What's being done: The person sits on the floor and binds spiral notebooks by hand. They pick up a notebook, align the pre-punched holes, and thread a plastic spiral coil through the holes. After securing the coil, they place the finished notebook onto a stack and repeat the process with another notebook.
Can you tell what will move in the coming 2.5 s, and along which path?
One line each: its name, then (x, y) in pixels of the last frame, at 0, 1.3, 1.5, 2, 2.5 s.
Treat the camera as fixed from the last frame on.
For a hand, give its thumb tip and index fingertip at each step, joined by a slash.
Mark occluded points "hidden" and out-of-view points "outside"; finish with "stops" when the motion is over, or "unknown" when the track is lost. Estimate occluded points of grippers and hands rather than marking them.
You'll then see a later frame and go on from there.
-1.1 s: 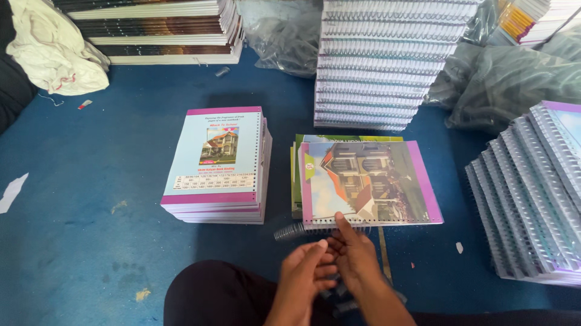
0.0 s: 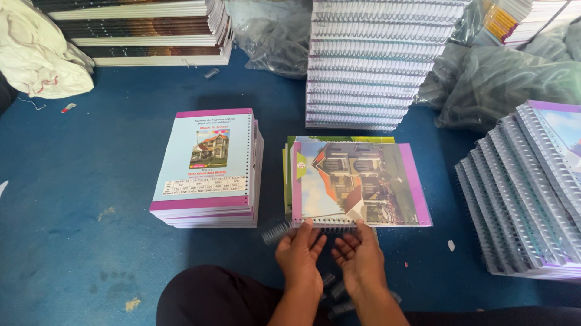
left hand: (307, 222)/(305, 224) (301, 213)/(307, 213) (305, 221)/(303, 220) (304, 214)/(304, 221) (301, 209)/(306, 223)
right hand: (361, 222)/(352, 228) (348, 218)/(347, 213) (355, 214)/(345, 219) (342, 215)/(337, 224) (339, 221)/(342, 218)

